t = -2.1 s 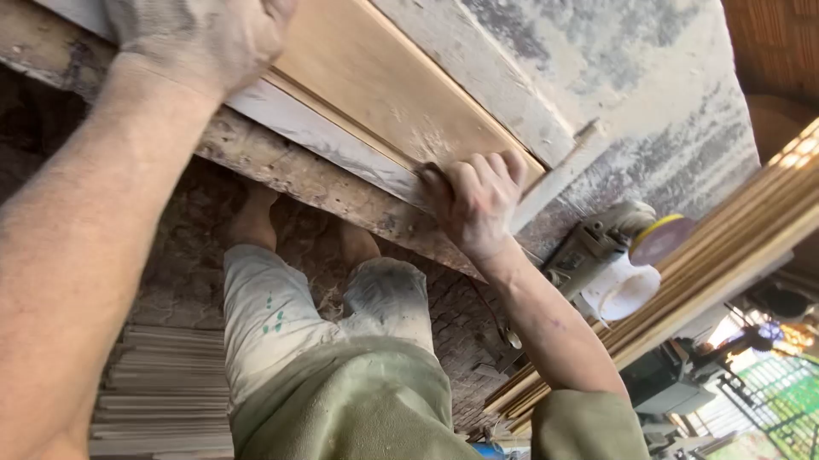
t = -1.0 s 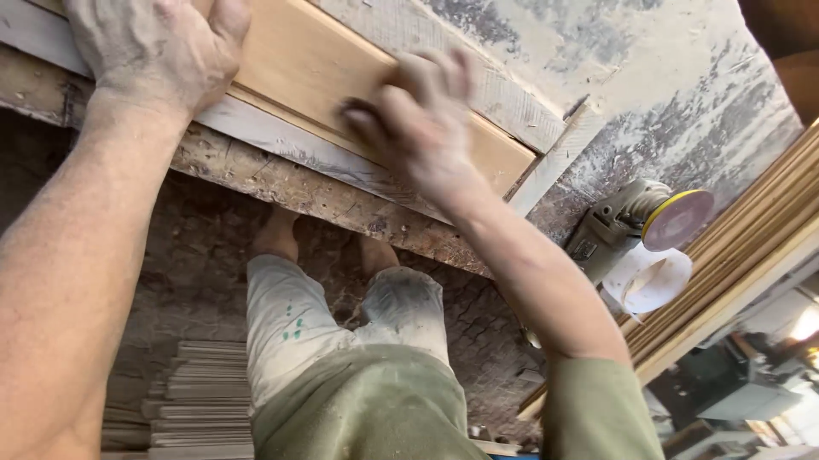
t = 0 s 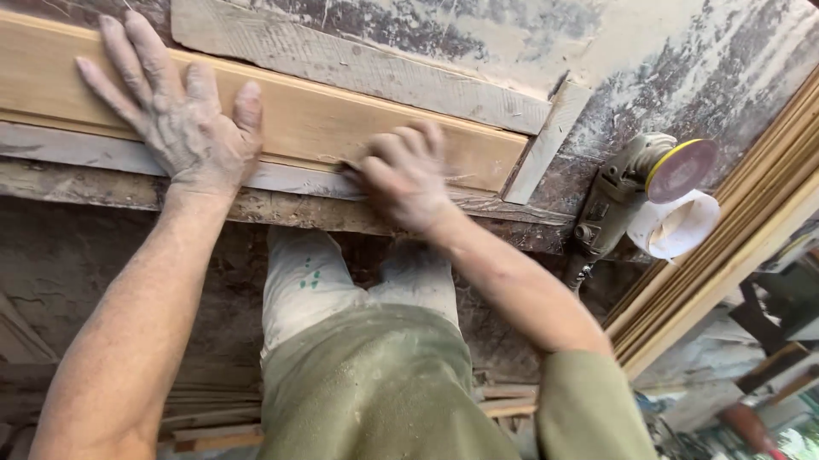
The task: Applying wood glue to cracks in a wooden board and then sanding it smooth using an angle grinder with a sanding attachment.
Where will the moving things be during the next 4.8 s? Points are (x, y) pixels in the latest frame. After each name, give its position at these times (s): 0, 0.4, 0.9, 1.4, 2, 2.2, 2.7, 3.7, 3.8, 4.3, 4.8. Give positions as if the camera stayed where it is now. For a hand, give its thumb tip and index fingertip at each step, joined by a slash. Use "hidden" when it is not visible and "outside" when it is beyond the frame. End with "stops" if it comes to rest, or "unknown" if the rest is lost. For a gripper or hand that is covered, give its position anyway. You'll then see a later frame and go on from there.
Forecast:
folded piece of sandpaper: (351, 170) (436, 263) (497, 331) (505, 339) (522, 328) (538, 277) (541, 223) stops
small white glue bottle: hidden (655, 253) (655, 253) (655, 253) (569, 292) (442, 246) (404, 223) stops
left hand: (250, 74)/(206, 63) (254, 77)/(207, 71) (493, 272)/(478, 259) (643, 313)/(645, 292) (577, 315)/(588, 298) (463, 265)/(451, 253) (425, 233)/(405, 236) (424, 231)/(402, 234) (420, 231)/(399, 230) (419, 232)/(397, 235) (423, 233)/(404, 238)
right hand: (345, 163)/(368, 167) (504, 246)/(525, 267) (491, 339)/(502, 342) (501, 342)/(498, 352) (513, 326)/(520, 322) (525, 267)/(542, 267) (525, 214)/(556, 202) stops

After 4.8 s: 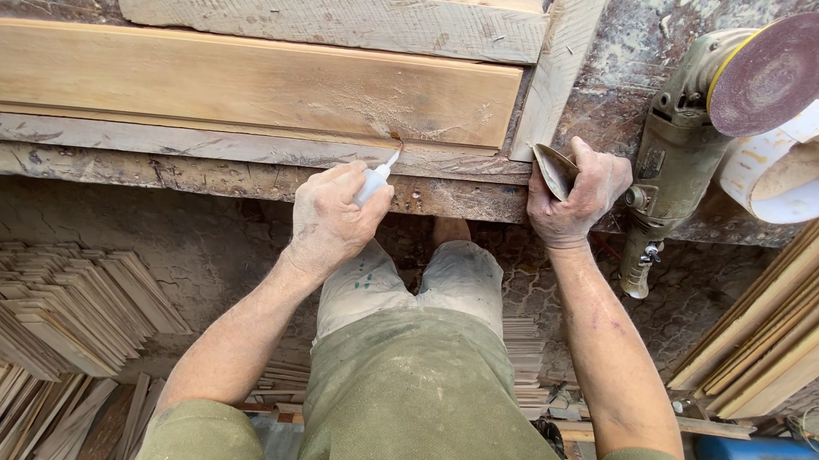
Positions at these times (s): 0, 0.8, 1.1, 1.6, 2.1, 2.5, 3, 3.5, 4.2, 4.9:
folded piece of sandpaper: (554, 170) (555, 170) (554, 170) (554, 170) (555, 170) (556, 170) (478, 169) (291, 113) (389, 133) (295, 120)
small white glue bottle: (374, 181) (349, 169) (357, 171) (371, 181) (373, 182) (368, 181) (172, 26) hidden hidden hidden
left hand: (388, 188)/(369, 196) (372, 170)/(347, 189) (376, 175)/(355, 189) (388, 187)/(365, 202) (391, 185)/(366, 203) (384, 186)/(357, 207) (180, 17)/(186, 48) outside/(192, 26) (190, 18)/(207, 67) (222, 75)/(232, 109)
right hand: (530, 158)/(572, 140) (526, 158)/(572, 140) (526, 159)/(572, 140) (524, 157)/(572, 140) (525, 157)/(572, 139) (527, 160)/(572, 139) (477, 162)/(490, 167) (310, 123)/(344, 111) (432, 131)/(456, 142) (335, 114)/(356, 124)

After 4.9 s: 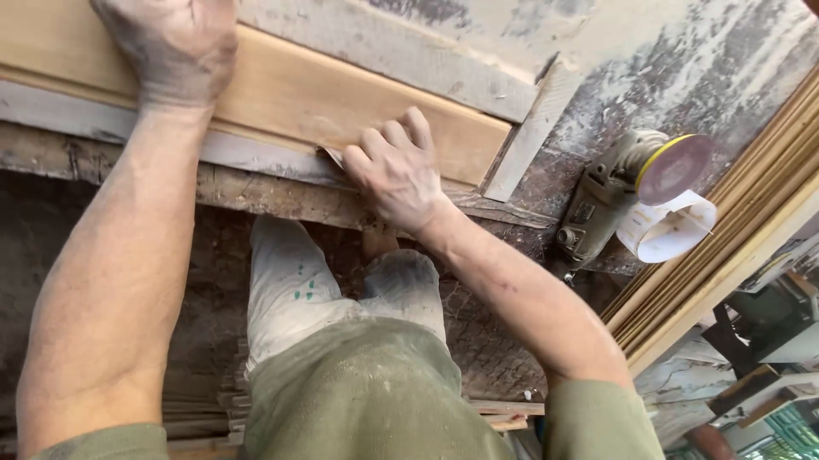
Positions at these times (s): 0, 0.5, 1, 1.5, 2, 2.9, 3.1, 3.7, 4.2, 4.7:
folded piece of sandpaper: (333, 157) (388, 157) (396, 168) (385, 117) (543, 251) (663, 282) (675, 272) stops
small white glue bottle: hidden hidden hidden outside (187, 19) (411, 223) (416, 227) (405, 217) (361, 219) (378, 232)
left hand: (210, 77)/(202, 112) outside/(211, 29) outside/(213, 8) outside (206, 14)/(213, 23) (419, 225)/(388, 236) (422, 227)/(391, 239) (416, 217)/(389, 230) (365, 212)/(347, 240) (389, 228)/(364, 243)
right hand: (346, 146)/(363, 158) (389, 177)/(425, 176) (417, 178)/(457, 185) (392, 142)/(429, 154) (500, 195)/(519, 207) (643, 259)/(625, 259) (643, 253)/(626, 254) (585, 294)/(580, 293) (504, 320)/(503, 318) (488, 303)/(488, 299)

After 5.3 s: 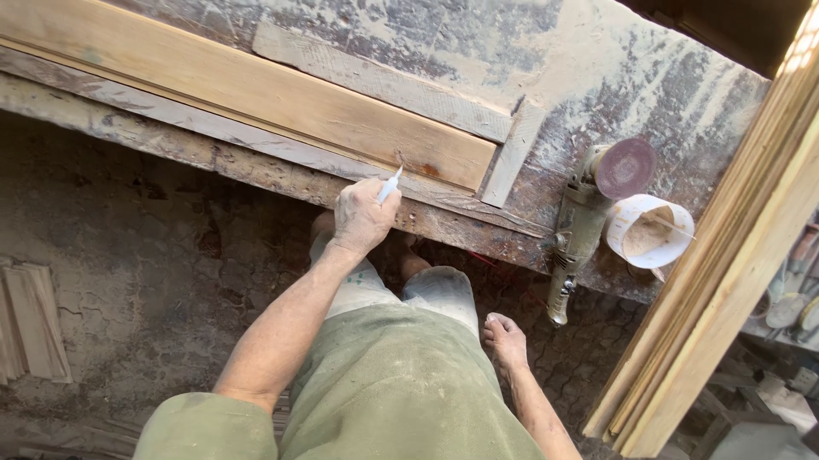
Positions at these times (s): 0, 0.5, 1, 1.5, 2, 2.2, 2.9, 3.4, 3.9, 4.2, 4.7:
small white glue bottle: (388, 188) (499, 287) (573, 315) (651, 273) stops
angle grinder with sanding disc: (582, 222) (582, 222) (582, 222) (582, 222) (582, 222) (583, 200) (328, 195) (156, 194) (257, 194) (268, 186) (256, 150)
left hand: (397, 193)/(382, 204) (489, 288)/(482, 291) (477, 308)/(479, 288) (372, 286)/(353, 279) (356, 311)/(339, 311) (359, 312)/(340, 295) (286, 289)/(288, 250) (159, 299)/(163, 290) (251, 305)/(246, 269) (255, 296)/(251, 259) (235, 171)/(250, 172)
right hand: (487, 317)/(490, 316) (495, 287)/(489, 278) (565, 315)/(589, 307) (628, 260)/(665, 267) (557, 234)/(611, 222) (552, 215)/(603, 204) (276, 210)/(305, 186) (109, 220)/(136, 192) (220, 223)/(232, 198) (234, 212)/(243, 187) (239, 159)/(257, 141)

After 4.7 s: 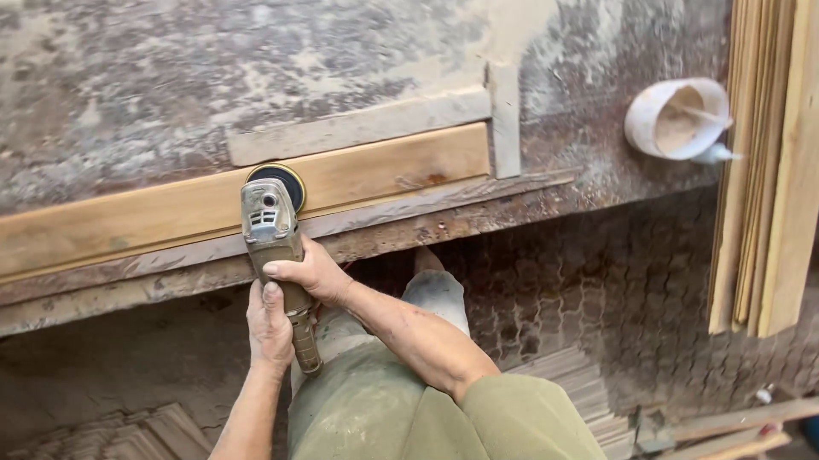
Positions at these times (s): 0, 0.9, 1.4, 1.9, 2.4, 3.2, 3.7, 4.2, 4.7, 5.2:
angle grinder with sanding disc: (278, 253) (399, 236) (354, 250) (424, 223) (201, 284) (290, 268) (456, 213) (169, 255) (172, 266) (433, 203)
left hand: (271, 282)/(284, 272) (395, 269)/(381, 260) (357, 284)/(349, 275) (425, 254)/(406, 242) (198, 313)/(213, 303) (292, 301)/(290, 292) (458, 237)/(440, 225) (153, 287)/(173, 278) (166, 294)/(182, 286) (419, 231)/(407, 221)
right hand: (269, 270)/(274, 244) (385, 255)/(389, 232) (345, 274)/(352, 246) (419, 245)/(409, 227) (192, 307)/(211, 279) (276, 291)/(288, 259) (470, 214)/(446, 209) (168, 264)/(176, 245) (155, 277)/(173, 256) (455, 206)/(430, 196)

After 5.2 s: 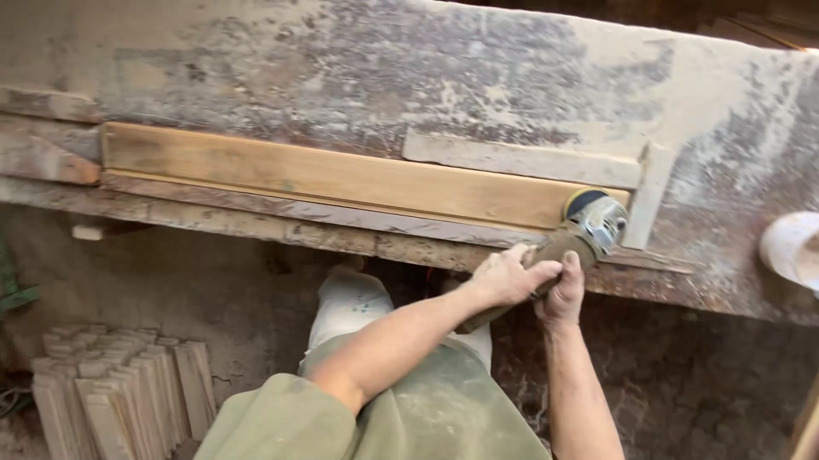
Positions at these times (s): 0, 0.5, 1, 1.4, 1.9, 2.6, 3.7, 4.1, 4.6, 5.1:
angle grinder with sanding disc: (566, 249) (307, 209) (102, 190) (174, 204) (123, 203) (296, 214) (147, 271) (157, 281) (238, 250) (283, 246)
left hand: (562, 268)/(535, 256) (285, 228)/(297, 233) (78, 209)/(114, 211) (143, 223)/(174, 230) (108, 225)/(134, 226) (269, 236)/(278, 234) (192, 303)/(148, 269) (203, 309)/(157, 274) (262, 311)/(240, 270) (241, 313)/(240, 283)
right hand: (578, 259)/(554, 243) (308, 217)/(308, 214) (87, 201)/(99, 183) (167, 213)/(176, 209) (102, 216)/(122, 200) (284, 221)/(286, 228) (217, 282)/(218, 245) (383, 205)/(387, 179) (209, 297)/(231, 251) (243, 247)/(267, 229)

